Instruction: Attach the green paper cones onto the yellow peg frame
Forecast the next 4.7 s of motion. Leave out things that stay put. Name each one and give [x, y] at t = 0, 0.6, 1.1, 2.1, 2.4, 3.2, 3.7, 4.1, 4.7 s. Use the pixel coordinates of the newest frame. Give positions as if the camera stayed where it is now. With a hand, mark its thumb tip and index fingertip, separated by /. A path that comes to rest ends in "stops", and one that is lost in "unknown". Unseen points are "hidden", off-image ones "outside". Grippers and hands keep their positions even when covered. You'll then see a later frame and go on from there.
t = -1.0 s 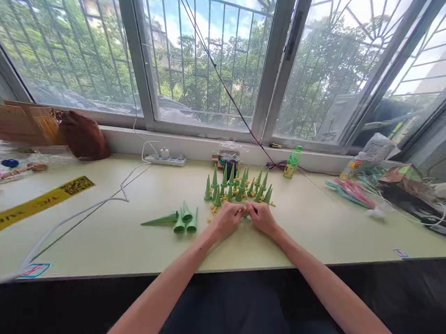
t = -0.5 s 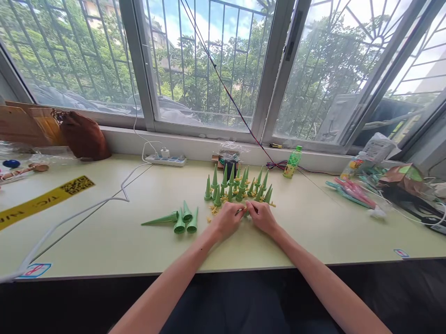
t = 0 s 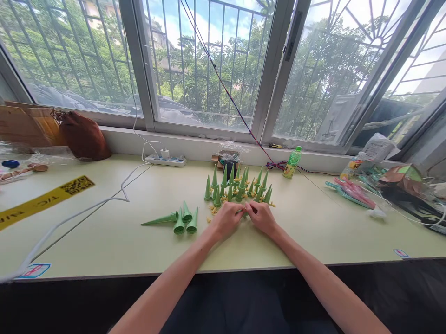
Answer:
green cone with yellow peg: [247, 212] [246, 211] [246, 207] [245, 203] [249, 197] stops
left hand: [245, 211]/[246, 217] [245, 210]/[245, 217] [243, 203]/[241, 205] [242, 201]/[243, 202] [243, 205]/[243, 211] [246, 214]/[241, 222] stops
right hand: [247, 204]/[254, 215] [246, 204]/[254, 216] [250, 199]/[256, 212] [246, 204]/[247, 206] [253, 198]/[252, 201] [251, 199]/[249, 196] [258, 198]/[254, 194] [267, 195]/[268, 205] [258, 207]/[260, 214]

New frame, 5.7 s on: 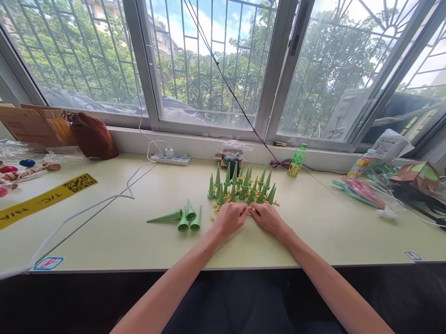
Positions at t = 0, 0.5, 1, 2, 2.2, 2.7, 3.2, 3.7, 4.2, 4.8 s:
green cone: [168, 217] [168, 217] [171, 216] [193, 186] [202, 184] [231, 188] [238, 199] [238, 207] [239, 207] [236, 203]
left hand: [249, 208]/[244, 218] [208, 198]/[205, 196] [183, 215]/[177, 217] [192, 180]/[201, 183] [206, 174]/[210, 180] [240, 194]/[243, 179] [242, 205]/[240, 185] [243, 203]/[242, 195] [242, 197]/[238, 200] [237, 193]/[238, 199]

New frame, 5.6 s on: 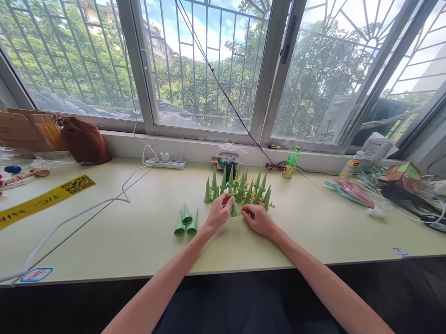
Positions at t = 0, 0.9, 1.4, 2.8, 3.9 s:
left hand: [236, 198]/[234, 203] [236, 200]/[234, 203] [237, 201]/[235, 204] [237, 200]/[235, 204] [242, 208]/[245, 204]

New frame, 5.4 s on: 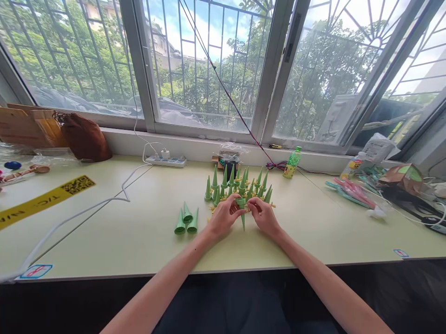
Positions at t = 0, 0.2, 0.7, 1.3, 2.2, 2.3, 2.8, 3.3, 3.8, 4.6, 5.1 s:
left hand: [245, 209]/[243, 200] [245, 209]/[243, 199] [243, 208]/[242, 197] [243, 208]/[244, 199] [242, 204]/[244, 212] [243, 205]/[245, 211] [245, 210]/[244, 200] [244, 213]/[245, 203] [244, 212]/[246, 207] [244, 208]/[241, 206] [244, 211]/[246, 205]
right hand: [249, 204]/[248, 207] [250, 204]/[248, 207] [250, 204]/[249, 207] [250, 204]/[249, 208] [248, 205]/[247, 209] [248, 205]/[247, 210] [249, 204]/[248, 210] [248, 205]/[250, 214] stops

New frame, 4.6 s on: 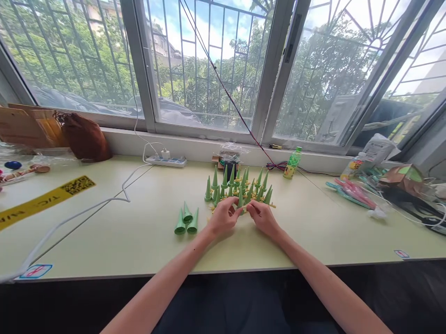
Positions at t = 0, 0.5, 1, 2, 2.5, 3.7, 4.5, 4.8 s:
green cone: [240, 201] [243, 205] [244, 205] [242, 210] [243, 208] stops
left hand: [244, 208]/[241, 206] [244, 211]/[246, 206] [240, 199]/[239, 202] [244, 210]/[244, 203] [243, 209]/[246, 203] [241, 198]/[238, 221] [246, 211]/[240, 218] [244, 213]/[248, 211]

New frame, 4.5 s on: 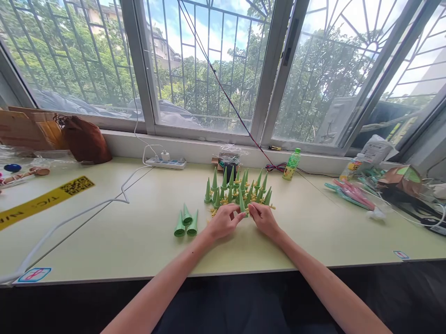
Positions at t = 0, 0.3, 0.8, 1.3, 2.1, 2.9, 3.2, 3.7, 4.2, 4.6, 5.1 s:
green cone: [242, 204] [243, 207] [244, 205] [242, 210] stops
left hand: [246, 213]/[239, 220] [244, 215]/[247, 212] [242, 208]/[239, 202] [244, 205]/[239, 221] [246, 211]/[242, 213] [242, 214]/[245, 210] [239, 215]/[245, 213] [241, 205]/[238, 207] [246, 208]/[242, 221] [246, 215]/[237, 223] [246, 220]/[242, 222]

